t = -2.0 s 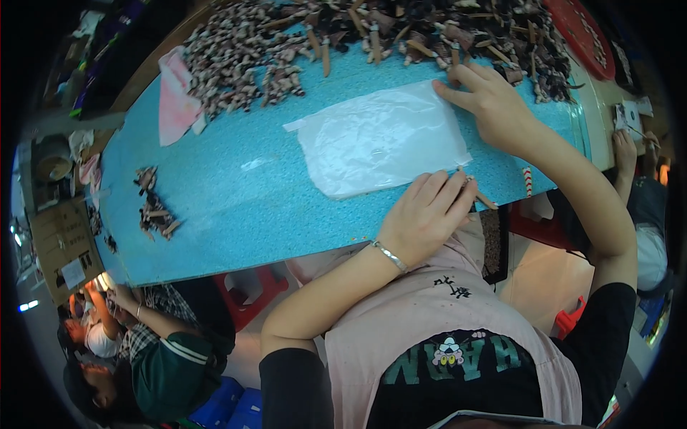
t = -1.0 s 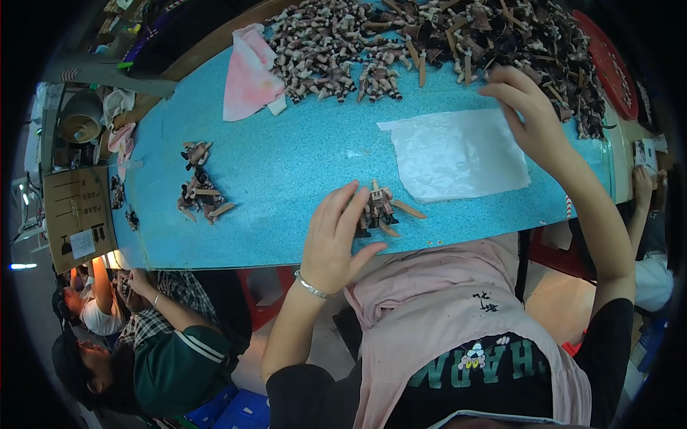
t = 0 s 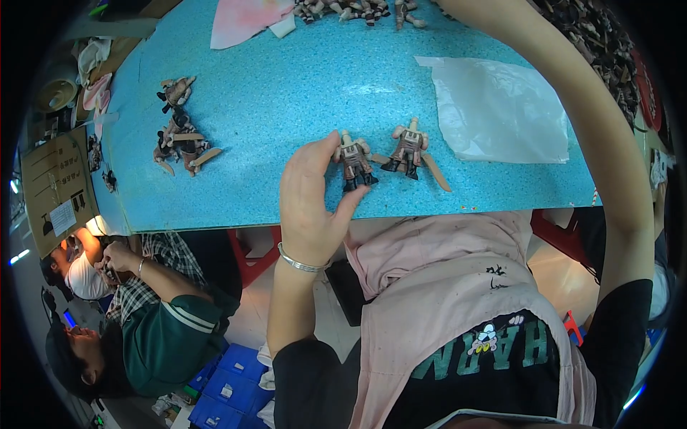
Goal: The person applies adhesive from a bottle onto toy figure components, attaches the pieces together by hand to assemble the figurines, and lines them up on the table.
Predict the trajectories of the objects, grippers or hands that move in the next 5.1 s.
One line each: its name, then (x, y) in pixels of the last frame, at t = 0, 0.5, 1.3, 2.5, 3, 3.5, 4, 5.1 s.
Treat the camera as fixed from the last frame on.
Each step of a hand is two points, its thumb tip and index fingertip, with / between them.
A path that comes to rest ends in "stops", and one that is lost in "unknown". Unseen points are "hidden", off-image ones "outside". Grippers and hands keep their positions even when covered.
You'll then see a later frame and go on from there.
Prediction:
brown toy figure with sword: (353, 163) (353, 215) (493, 191) (478, 186) (481, 187) (483, 187) (484, 195) (498, 222)
small beige and brown toy piece: hidden (527, 94) (546, 124) (496, 206) (488, 207) (488, 206) (491, 210) (490, 230)
left hand: (349, 190)/(328, 142) (369, 231)/(335, 188) (484, 221)/(486, 170) (471, 217)/(472, 174) (472, 219)/(472, 178) (463, 209)/(469, 181) (460, 203)/(467, 184) (490, 242)/(476, 192)
right hand: outside (524, 100)/(518, 83) (537, 124)/(536, 108) (495, 216)/(488, 195) (487, 218)/(484, 199) (488, 216)/(484, 200) (494, 219)/(493, 191) (482, 246)/(493, 226)

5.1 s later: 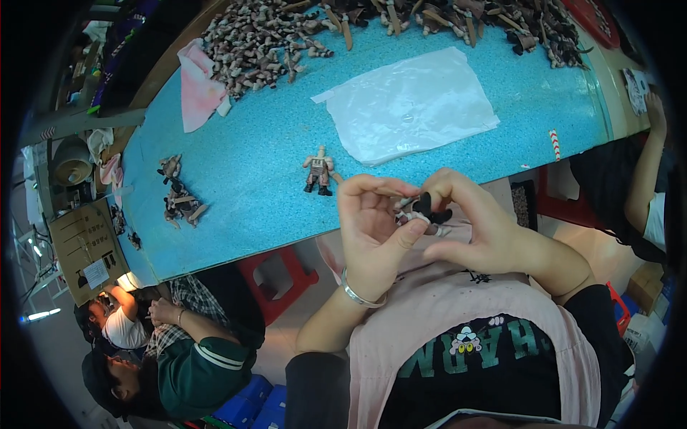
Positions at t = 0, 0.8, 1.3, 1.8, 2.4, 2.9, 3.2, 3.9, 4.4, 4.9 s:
brown toy figure with sword: (425, 208) (389, 203) (299, 178) (181, 167) stops
brown toy figure with sword: (319, 171) (319, 171) (319, 171) (319, 171) (324, 176) (333, 196) (389, 209) (391, 200) (397, 201) (398, 194)
small beige and brown toy piece: (413, 218) (388, 216) (306, 196) (169, 167) stops
small beige and brown toy piece: hidden hidden hidden hidden (445, 86) (429, 108) (436, 144) (401, 215) (403, 218) (388, 208)
left hand: (425, 231)/(397, 185) (399, 238)/(390, 196) (327, 220)/(310, 182) (231, 196)/(215, 173) (325, 207)/(321, 161) (344, 225)/(316, 184) (394, 240)/(373, 193) (408, 235)/(381, 186) (390, 218)/(388, 200) (378, 224)/(366, 206)
right hand: (427, 237)/(432, 215) (403, 219)/(380, 187) (346, 135)/(312, 120) (304, 67)/(289, 69) (437, 92)/(424, 79) (425, 114)/(420, 102) (439, 146)/(420, 136) (413, 225)/(399, 206) (412, 224)/(406, 209) (421, 191)/(415, 207)

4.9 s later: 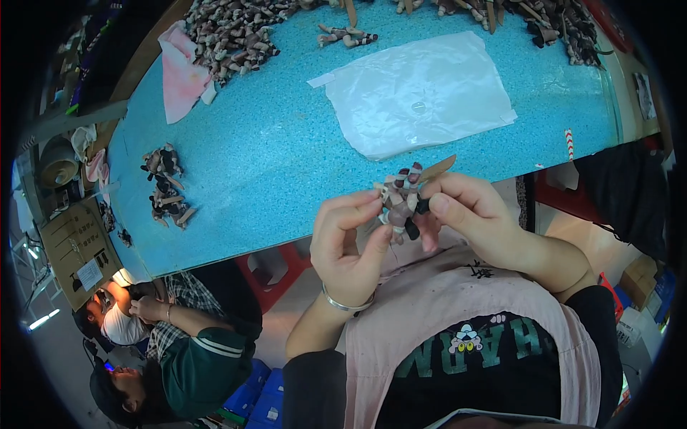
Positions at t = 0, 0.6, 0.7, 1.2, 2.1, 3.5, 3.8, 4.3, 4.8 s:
brown toy figure with sword: (410, 197) (419, 221) (419, 220) (394, 210) (312, 169) hidden hidden hidden hidden
small beige and brown toy piece: (396, 209) (406, 223) (408, 221) (398, 224) (315, 189) hidden hidden hidden hidden
brown toy figure with sword: hidden hidden hidden hidden hidden hidden (532, 6) (571, 89) (574, 108)
left hand: (383, 225)/(371, 206) (408, 233)/(405, 216) (411, 232)/(406, 215) (393, 244)/(375, 180) (340, 196)/(312, 166) (461, 40)/(474, 14) (459, 22)/(465, 3) (449, 13)/(465, 7) (402, 35)/outside
right hand: (435, 194)/(426, 210) (424, 217)/(438, 230) (422, 217)/(437, 226) (408, 238)/(407, 201) (401, 183)/(369, 153) (474, 8)/outside (521, 23)/outside (559, 118)/(545, 90) (561, 131)/(565, 112)

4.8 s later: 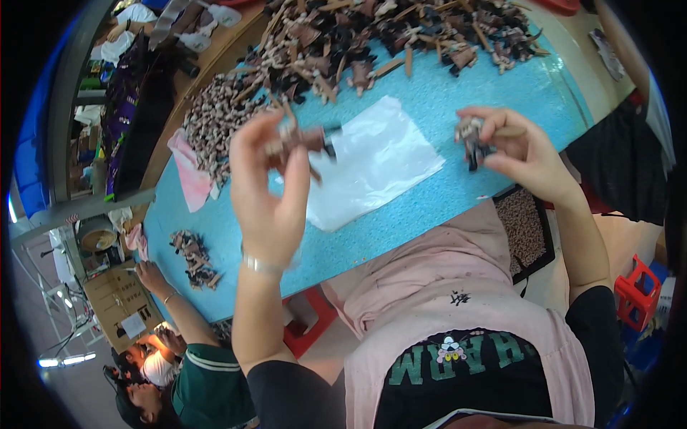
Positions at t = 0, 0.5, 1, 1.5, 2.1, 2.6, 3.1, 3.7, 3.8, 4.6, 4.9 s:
brown toy figure with sword: (304, 140) (362, 232) (358, 257) (364, 239) (354, 237) stops
brown toy figure with sword: (472, 139) (393, 212) (404, 208) (399, 212) (379, 219) stops
brown toy figure with sword: hidden hidden hidden hidden hidden hidden (311, 253) (335, 251) stops
brown toy figure with sword: hidden hidden hidden hidden (462, 57) (475, 91) (424, 181) (410, 196) stops
left hand: (301, 151)/(281, 116) (360, 240)/(353, 212) (349, 267)/(355, 240) (351, 256)/(353, 245) (345, 187)/(358, 160) (419, 40)/(423, 31) (309, 263)/(296, 239) (325, 255)/(311, 232) (324, 247)/(313, 223) (420, 62)/(434, 48) (278, 129)/(276, 94)
right hand: (488, 158)/(487, 137) (423, 230)/(420, 214) (437, 230)/(437, 211) (432, 231)/(430, 212) (457, 93)/(465, 67) (474, 113)/(475, 86) (442, 207)/(436, 175) (466, 176)/(455, 152) (478, 144)/(470, 120) (497, 101)/(478, 76) (495, 111)/(477, 76)

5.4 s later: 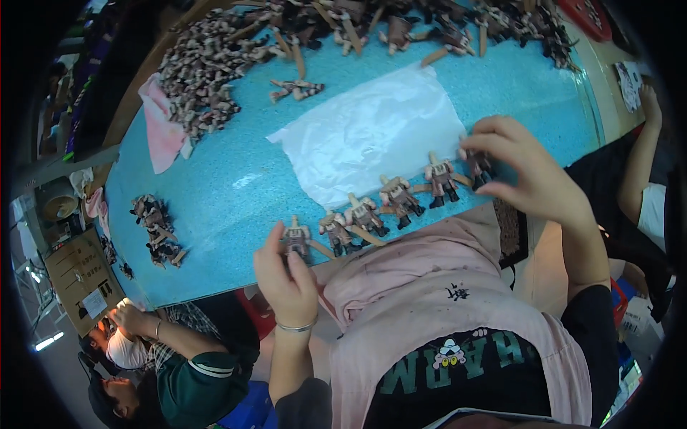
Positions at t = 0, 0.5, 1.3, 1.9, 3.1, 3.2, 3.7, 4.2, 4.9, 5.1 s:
brown toy figure with sword: (296, 242) (279, 223) stops
white glue bottle with thin nozzle: hidden hidden outside (460, 109) (374, 254) (372, 253) (370, 254) (443, 229) (469, 219) (450, 229)
left hand: (289, 256)/(276, 225) (292, 251)/(276, 224) (257, 244)/(258, 234) (247, 246)/(248, 237) (248, 239)/(249, 229) (249, 239)/(249, 230) (244, 240)/(246, 228) (247, 242)/(247, 231) (350, 253)/(329, 210) (348, 254)/(332, 211)
right hand: (486, 191)/(471, 145) (407, 92)/(388, 66) outside (424, 135)/(418, 107) (350, 264)/(345, 239) (348, 263)/(343, 238) (345, 265)/(341, 239) (407, 242)/(414, 214) (434, 224)/(441, 196) (412, 237)/(431, 205)

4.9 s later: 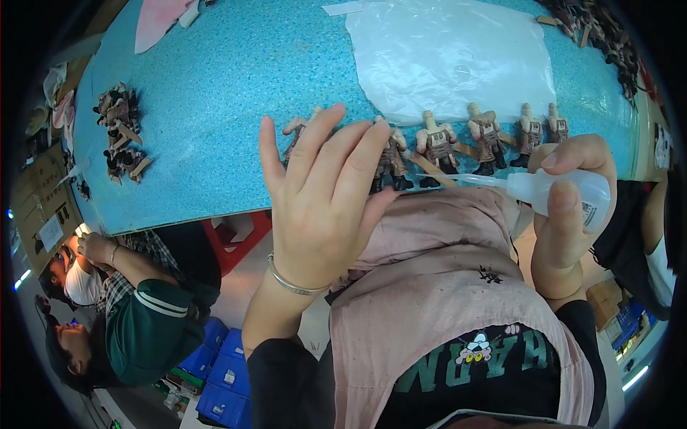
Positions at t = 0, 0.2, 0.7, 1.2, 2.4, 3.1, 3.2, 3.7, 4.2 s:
white glue bottle with thin nozzle: (569, 196) (550, 199) (531, 200) (578, 213) (566, 206) (600, 207) (597, 204) (591, 204) (612, 214)
left hand: (381, 192)/(383, 127) (378, 194)/(384, 129) (377, 194)/(387, 130) (375, 194)/(384, 132) (369, 192)/(376, 129) (355, 191)/(365, 130) (354, 192)/(363, 130) (353, 192)/(357, 130) (349, 192)/(350, 131)
right hand: (540, 188)/(548, 158) (527, 196)/(531, 163) (489, 209)/(502, 172) (549, 209)/(557, 176) (534, 210)/(543, 179) (578, 189)/(588, 177) (577, 192)/(583, 177) (569, 197)/(573, 175) (599, 203)/(594, 184)

